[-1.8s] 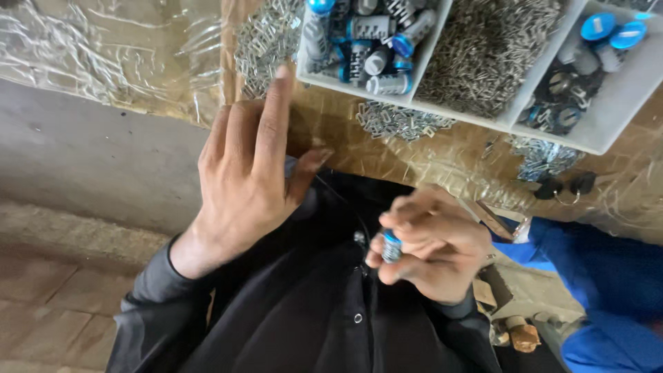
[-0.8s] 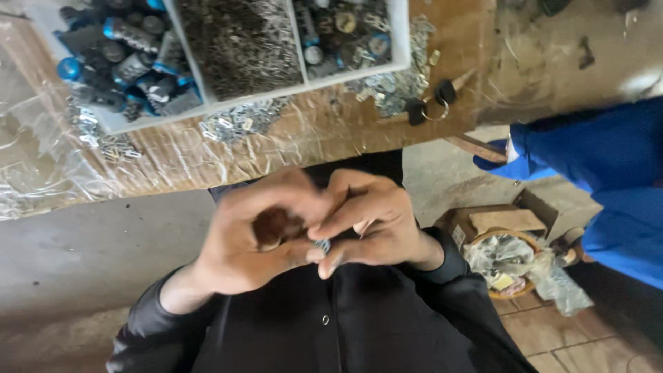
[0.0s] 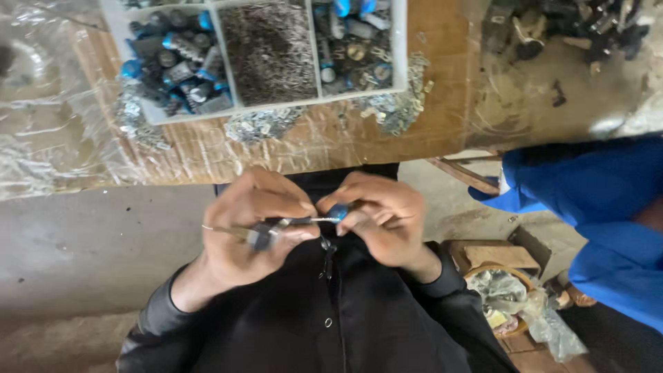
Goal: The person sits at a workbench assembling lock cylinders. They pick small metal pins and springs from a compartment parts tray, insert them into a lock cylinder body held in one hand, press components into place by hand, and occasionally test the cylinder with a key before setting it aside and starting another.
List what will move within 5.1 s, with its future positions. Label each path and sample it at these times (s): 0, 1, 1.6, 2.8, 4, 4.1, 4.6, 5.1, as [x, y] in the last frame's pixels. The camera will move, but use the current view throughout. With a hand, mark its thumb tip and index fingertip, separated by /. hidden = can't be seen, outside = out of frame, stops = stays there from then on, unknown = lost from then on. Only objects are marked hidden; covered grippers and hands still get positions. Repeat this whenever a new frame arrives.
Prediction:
grey lock cylinder with blue cap: hidden hidden [363, 38] [323, 58] [326, 56] [323, 54] [331, 34] [318, 56]
left hand: [316, 231]/[300, 209] [233, 73]/[221, 32] [262, 52]/[261, 22] [280, 61]/[255, 39] [273, 63]/[241, 34] [281, 52]/[245, 28] [270, 65]/[262, 37] [299, 66]/[277, 49]
right hand: [353, 212]/[343, 194] [326, 103]/[333, 59] [364, 39]/[352, 15] [315, 91]/[338, 43] [324, 85]/[340, 37] [326, 73]/[331, 32] [324, 67]/[343, 5] [322, 77]/[324, 43]

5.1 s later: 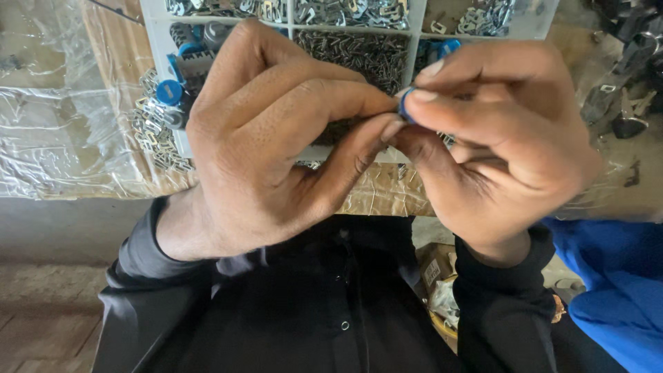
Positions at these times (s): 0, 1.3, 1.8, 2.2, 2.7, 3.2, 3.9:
grey lock cylinder with blue cap: [406, 108] [420, 106] [413, 111] [409, 115] [403, 119] [398, 116] [418, 112]
left hand: [389, 128]/[371, 107] [378, 123]/[380, 107] [375, 125]/[373, 109] [367, 130]/[374, 114] [375, 130]/[363, 121] [385, 135]/[374, 116] [376, 134]/[376, 118]
right hand: [401, 130]/[422, 98] [399, 144]/[443, 89] [395, 144]/[437, 88] [389, 145]/[422, 100] [381, 139]/[416, 113] [379, 131]/[406, 100] [407, 137]/[441, 96]

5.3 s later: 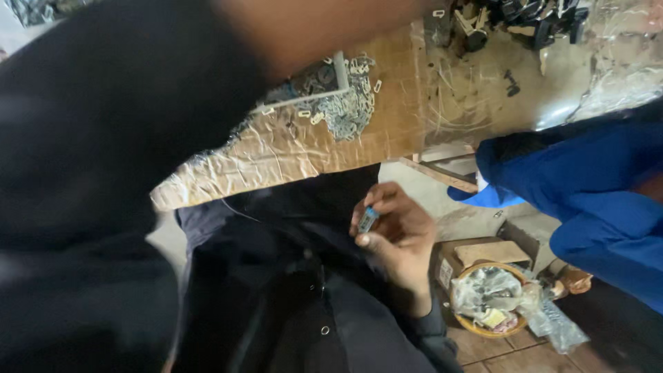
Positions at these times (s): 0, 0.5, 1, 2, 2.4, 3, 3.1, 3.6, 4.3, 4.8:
grey lock cylinder with blue cap: [368, 221] [383, 213] [353, 222] [439, 137] [483, 210] [307, 232] [312, 245] [310, 229] [304, 205] [261, 274]
left hand: [364, 98]/[362, 75] [327, 126]/[336, 99] [261, 57]/[280, 38] [347, 163]/[350, 139] [264, 199]/[274, 187] [269, 187]/[255, 144] [268, 188]/[252, 148] [270, 197]/[260, 165] [284, 229]/[287, 217] [248, 269]/[255, 239]
right hand: [359, 242]/[381, 212] [367, 227]/[393, 205] [341, 236]/[365, 215] [428, 160]/[476, 132] [456, 228]/[508, 197] [310, 260]/[313, 224] [310, 265]/[315, 230] [313, 253]/[317, 222] [306, 234]/[304, 205] [270, 285]/[257, 254]

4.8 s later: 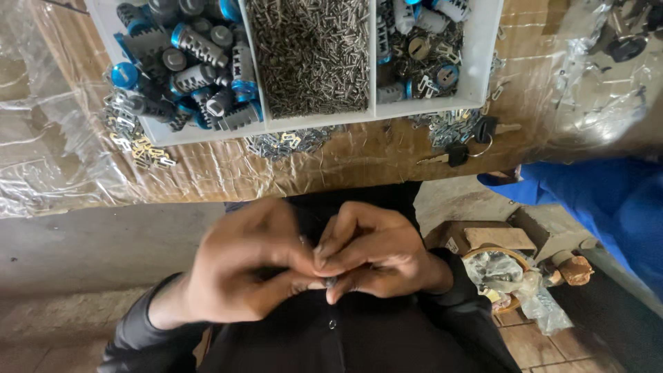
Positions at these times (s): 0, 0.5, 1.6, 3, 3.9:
grey lock cylinder with blue cap: [328, 279] [392, 242] [423, 232] hidden [341, 276]
left hand: [317, 274]/[329, 246] [321, 194]/[333, 186] [391, 171]/[405, 132] [295, 254]/[295, 253] [328, 272]/[329, 236]
right hand: [333, 289]/[328, 260] [385, 265]/[400, 235] [413, 259]/[432, 223] [316, 268]/[307, 233] [347, 286]/[334, 243]

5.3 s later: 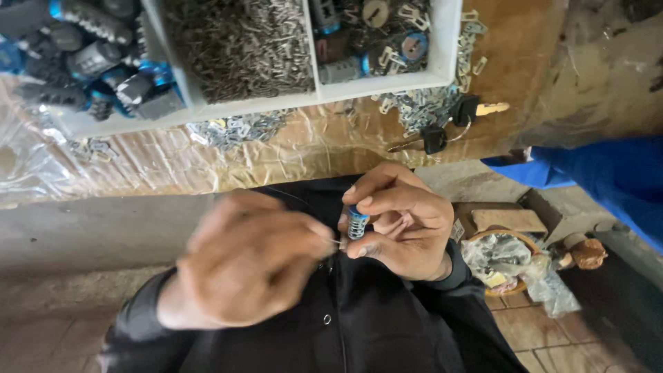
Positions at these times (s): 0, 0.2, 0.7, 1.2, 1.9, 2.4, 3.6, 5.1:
grey lock cylinder with blue cap: [357, 223] [354, 213] [339, 231] [341, 211] [337, 228] [353, 225] [396, 228] [302, 201]
pair of black-headed keys on a ring: [450, 124] [450, 124] [450, 124] [450, 124] [450, 124] [450, 124] [450, 124] [266, 189]
left hand: [311, 226]/[319, 220] [338, 235]/[339, 226] [285, 178]/[281, 157] [257, 217]/[253, 217] [295, 212]/[286, 185] [279, 226]/[283, 227] [379, 252]/[380, 227] [276, 188]/[283, 165]
right hand: [354, 248]/[364, 205] [351, 244]/[355, 204] [335, 255]/[343, 215] [340, 235]/[348, 189] [335, 255]/[333, 210] [346, 249]/[360, 202] [378, 245]/[414, 219] [315, 198]/[303, 179]

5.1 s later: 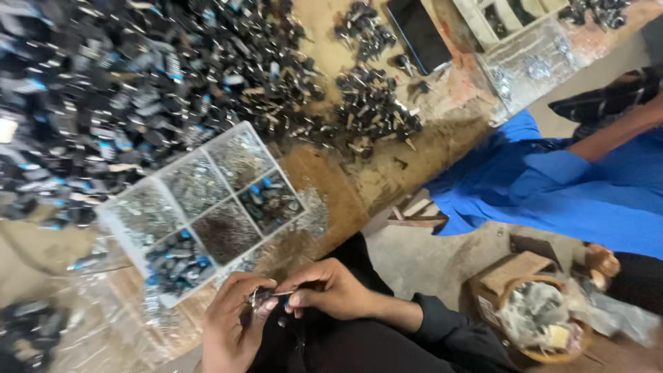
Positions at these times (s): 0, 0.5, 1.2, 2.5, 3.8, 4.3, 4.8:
grey lock cylinder with blue cap: [289, 306] [282, 291] [304, 287] hidden hidden hidden hidden
pair of black-headed keys on a ring: [261, 297] [230, 302] [248, 293] hidden hidden hidden hidden
left hand: [269, 301]/[267, 285] [253, 300]/[250, 282] [264, 302]/[263, 276] [270, 213]/[265, 212] [230, 236]/[223, 231] [240, 237]/[227, 230] [216, 229]/[203, 226]
right hand: [295, 300]/[284, 293] [289, 289]/[285, 280] [310, 285]/[310, 268] [291, 369]/[299, 348] [267, 206]/[260, 204] [262, 238]/[255, 209] [264, 235]/[258, 213]

